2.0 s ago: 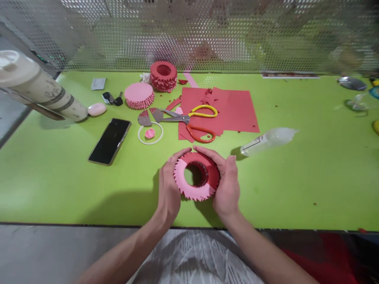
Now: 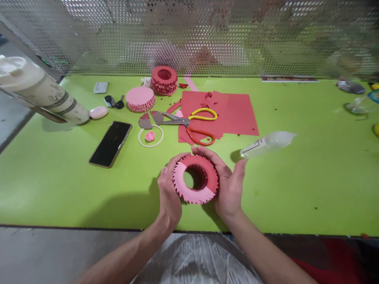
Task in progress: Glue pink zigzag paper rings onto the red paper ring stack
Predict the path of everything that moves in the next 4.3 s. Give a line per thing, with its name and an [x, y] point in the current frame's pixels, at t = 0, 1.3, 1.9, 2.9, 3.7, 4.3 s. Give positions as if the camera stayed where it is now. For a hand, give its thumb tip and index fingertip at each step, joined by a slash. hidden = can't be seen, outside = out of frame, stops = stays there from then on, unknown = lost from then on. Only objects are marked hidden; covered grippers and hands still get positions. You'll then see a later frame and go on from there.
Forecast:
pink and red zigzag paper ring stack: [195, 178] [196, 179] [193, 195] [189, 186] [184, 172] [182, 169]
left hand: [167, 162]/[189, 157] [186, 165]/[189, 157] [181, 184]/[176, 163] [173, 198]/[178, 166] [174, 157]/[170, 149] [177, 193]/[171, 147]
right hand: [245, 157]/[198, 150] [205, 165]/[200, 164] [201, 189]/[204, 166] [198, 202]/[196, 164] [191, 161]/[195, 153] [186, 193]/[188, 145]

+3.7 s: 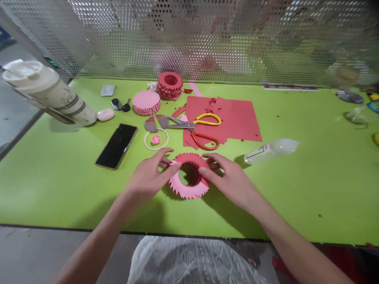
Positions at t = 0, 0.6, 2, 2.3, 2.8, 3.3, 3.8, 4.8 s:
pink and red zigzag paper ring stack: [189, 175] [187, 172] [186, 167] [187, 170] stops
left hand: [181, 161]/[176, 152] [183, 197]/[176, 151] [184, 182]/[177, 150] [188, 191]/[178, 151] [183, 188]/[177, 150] [184, 188]/[178, 152] [188, 190]/[182, 154] [163, 150]/[176, 145]
right hand: [197, 165]/[199, 157] [192, 196]/[194, 149] unknown

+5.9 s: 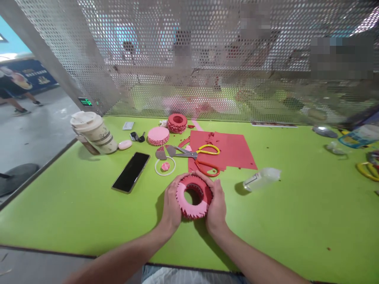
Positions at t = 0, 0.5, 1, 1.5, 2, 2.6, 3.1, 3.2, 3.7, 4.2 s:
pink and red zigzag paper ring stack: [194, 196] [193, 197] [194, 197] [193, 186] [192, 187] [187, 181] [188, 177] [189, 177] [185, 180] [186, 183]
left hand: [177, 184]/[190, 176] [177, 181]/[190, 175] [177, 181]/[186, 176] [177, 170]/[187, 170] [191, 195]/[186, 164] [182, 178]/[178, 156] [185, 181]/[174, 155] [176, 168]/[176, 157] [169, 161]/[180, 163] unknown
right hand: [215, 177]/[197, 172] [215, 175]/[197, 172] [215, 176]/[198, 173] [208, 166]/[195, 165] [221, 162]/[205, 166] [204, 177]/[198, 161] [200, 176]/[197, 164] [200, 177]/[196, 164] [195, 179]/[192, 164] [195, 194]/[194, 162]

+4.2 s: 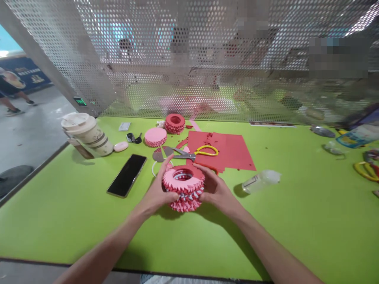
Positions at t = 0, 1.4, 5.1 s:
pink and red zigzag paper ring stack: [184, 186] [182, 200] [154, 129]
right hand: [193, 198]/[191, 165] [204, 177]/[201, 178] outside/[245, 250]

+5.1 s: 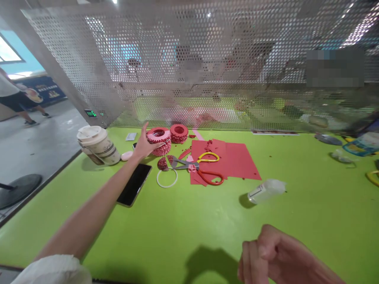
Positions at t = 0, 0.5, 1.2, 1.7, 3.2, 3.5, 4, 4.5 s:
small red paper square: hidden hidden hidden hidden [181, 128] [184, 126] [214, 110] [223, 100]
left hand: [164, 143]/[147, 121] [163, 144]/[148, 122] [181, 167]/[182, 163] [181, 166]/[179, 165] [188, 169]/[192, 158] [187, 168]/[189, 160] [189, 155]/[189, 146] [185, 137]/[183, 132]
right hand: outside/[253, 264] [313, 280]/[235, 244] [192, 164]/[192, 165] [190, 159]/[182, 158] [177, 122]/[179, 118] [183, 123]/[187, 125] [217, 107]/[218, 105] [228, 99]/[228, 95]

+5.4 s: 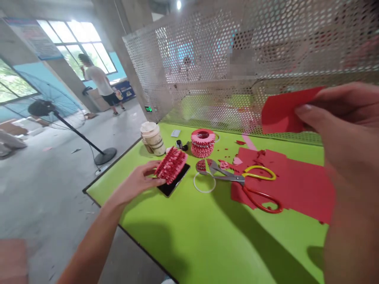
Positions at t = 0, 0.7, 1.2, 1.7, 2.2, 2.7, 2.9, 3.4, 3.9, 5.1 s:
pink and red zigzag paper ring stack: [203, 139] [203, 139] [203, 139] [203, 139] [203, 139] [203, 139] [202, 138] [208, 135] [234, 136] [222, 137]
red zigzag paper ring stack: [172, 166] [171, 170] [183, 163] [175, 162] stops
pink zigzag paper ring stack: [203, 151] [203, 151] [203, 151] [203, 151] [203, 151] [203, 151] [203, 151] [203, 151] [205, 146] [174, 180]
small red paper square: [287, 111] [291, 111] [297, 109] [300, 108] [294, 111] [240, 165] hidden hidden hidden hidden
small pink paper wad: [224, 164] [224, 164] [224, 164] [206, 160] [190, 156] [176, 152] [175, 152] [173, 151] [170, 151] hidden
left hand: [168, 178]/[168, 169] [167, 179]/[167, 175] [187, 168]/[197, 160] [236, 165]/[238, 168] [220, 157]/[222, 156] [178, 155]/[179, 156] [176, 156]/[179, 159] [190, 154]/[193, 141] [208, 156]/[211, 138] [171, 170]/[173, 166]
right hand: [288, 105]/[294, 98] [294, 106]/[297, 97] [303, 108]/[303, 102] [307, 99]/[311, 102] [304, 109]/[303, 101] [236, 152]/[234, 148] [203, 149]/[208, 132] [205, 144]/[209, 127] [229, 142]/[237, 125] [217, 146]/[224, 129]

